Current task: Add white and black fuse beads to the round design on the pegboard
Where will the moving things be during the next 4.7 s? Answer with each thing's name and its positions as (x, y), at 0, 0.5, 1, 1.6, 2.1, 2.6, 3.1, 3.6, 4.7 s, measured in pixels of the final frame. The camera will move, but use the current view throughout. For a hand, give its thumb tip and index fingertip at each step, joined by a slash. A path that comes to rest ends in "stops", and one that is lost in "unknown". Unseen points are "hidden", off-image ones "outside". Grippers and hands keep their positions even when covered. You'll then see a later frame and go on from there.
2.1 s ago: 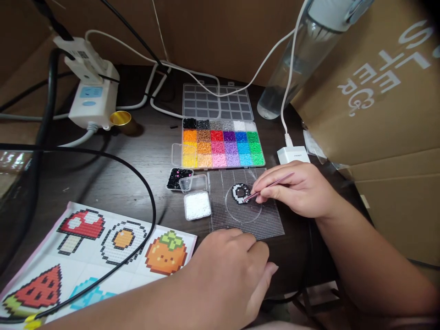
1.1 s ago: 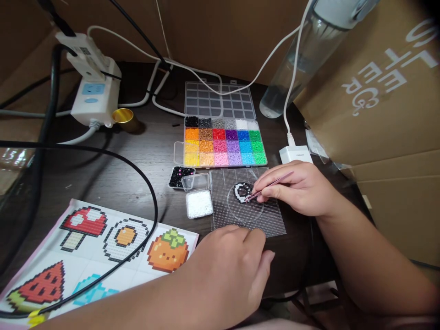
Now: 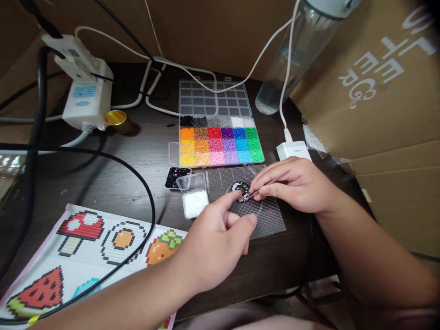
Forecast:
pink tweezers: (268, 184) (269, 186) (270, 185) (270, 184) (268, 184) (268, 185) (268, 184) (268, 183) (299, 151)
left hand: (257, 212)/(244, 195) (259, 211)/(252, 197) (259, 210)/(253, 199) (262, 232)/(254, 245) (261, 229)/(254, 243) (261, 228)/(253, 242) (261, 229)/(253, 243) (262, 227)/(252, 243) (272, 269)/(268, 279)
right hand: (258, 191)/(253, 195) (259, 192)/(255, 197) (260, 193)/(257, 199) (259, 190)/(255, 195) (258, 190)/(254, 195) (257, 191)/(254, 196) (257, 190)/(253, 195) (257, 190)/(253, 194) (292, 155)/(288, 153)

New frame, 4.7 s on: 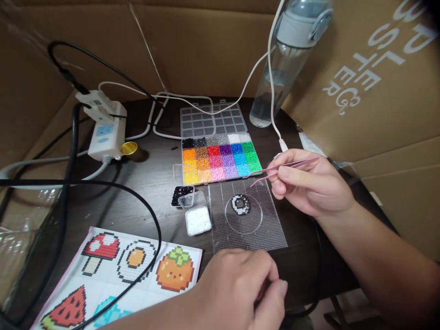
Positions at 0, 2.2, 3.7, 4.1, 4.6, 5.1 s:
pink tweezers: (285, 168) (276, 215) (236, 225) (266, 194) (266, 199) (267, 198)
left hand: (276, 284)/(272, 295) (296, 306)/(279, 313) (290, 312)/(269, 320) (282, 296)/(269, 304) (284, 292)/(268, 300) (281, 288)/(268, 302)
right hand: (278, 173)/(276, 169) (258, 220)/(253, 220) (230, 228)/(217, 228) (253, 198)/(246, 196) (255, 204)/(249, 205) (255, 202)/(250, 204)

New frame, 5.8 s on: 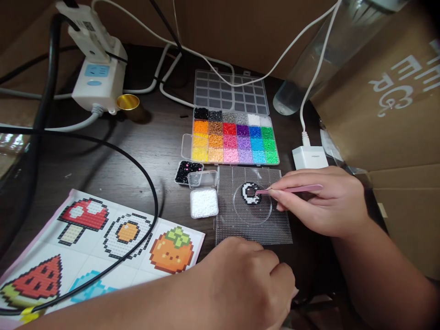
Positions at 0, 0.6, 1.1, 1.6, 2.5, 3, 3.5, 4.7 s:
pink tweezers: (290, 190) (291, 190) (291, 189) (291, 190) (292, 190) (294, 189) (316, 177) (307, 172)
pixel art pattern sheet: (113, 262) (113, 262) (113, 262) (113, 262) (113, 262) (113, 262) (113, 262) (123, 252)
left hand: (287, 287)/(272, 297) (291, 288)/(275, 297) (291, 287)/(274, 295) (292, 288)/(275, 294) (292, 286)/(274, 293) (291, 287)/(274, 296) outside (191, 315)/(187, 261)
right hand: (273, 192)/(270, 195) (273, 194)/(273, 196) (274, 193)/(271, 196) (273, 192)/(270, 195) (275, 193)/(273, 198) (276, 193)/(274, 196) (293, 176)/(297, 168) (292, 173)/(289, 161)

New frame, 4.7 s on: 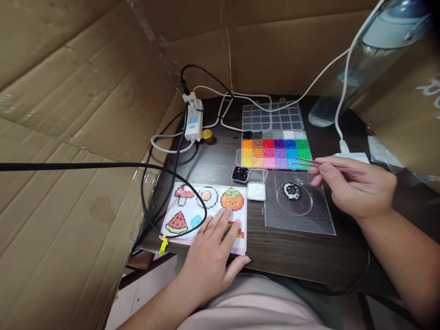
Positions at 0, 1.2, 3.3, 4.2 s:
pink tweezers: (329, 167) (344, 157) (319, 170) (300, 187)
pixel art pattern sheet: (204, 214) (211, 206) stops
left hand: (243, 256)/(240, 223) (297, 294)/(300, 279) (355, 305)/(355, 300) (354, 304)/(361, 294)
right hand: (317, 168)/(313, 160) (341, 156)/(330, 147) (316, 171)/(311, 168) (296, 193)/(283, 182)

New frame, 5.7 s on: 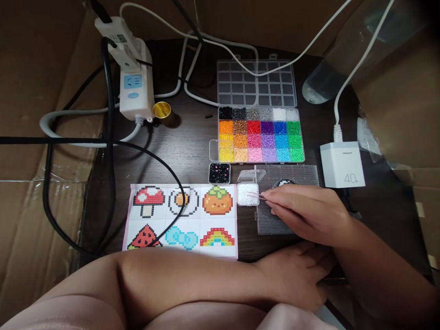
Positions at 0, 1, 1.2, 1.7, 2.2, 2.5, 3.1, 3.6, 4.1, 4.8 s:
right hand: (274, 205)/(262, 202) (283, 211)/(272, 212) (282, 209)/(271, 210) (281, 210)/(270, 211) (278, 210)/(267, 211) (279, 210)/(268, 210) (277, 209)/(265, 209) (277, 209)/(265, 209) stops

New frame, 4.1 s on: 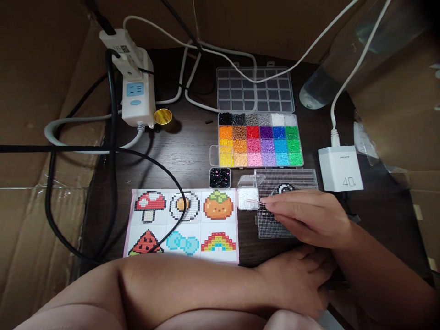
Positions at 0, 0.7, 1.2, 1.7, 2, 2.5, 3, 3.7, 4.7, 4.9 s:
pink tweezers: (278, 207) (279, 207) (279, 206) (297, 201) (360, 198) (335, 202) (331, 203) (330, 203) (286, 215) (285, 214)
left hand: (335, 303)/(334, 278) (333, 302)/(331, 279) (335, 303)/(332, 279) (332, 297)/(329, 274) (328, 295)/(318, 278) (329, 294)/(320, 279) (327, 295)/(320, 279) (328, 295)/(319, 279) (333, 293)/(330, 274) (331, 292)/(327, 274)
right hand: (276, 212)/(266, 212) (279, 212)/(268, 212) (278, 211)/(267, 212) (294, 207)/(284, 207) (346, 204)/(347, 202) (334, 208)/(334, 204) (329, 207)/(324, 201) (328, 208)/(325, 201) (289, 217)/(279, 218) (287, 217)/(278, 218)

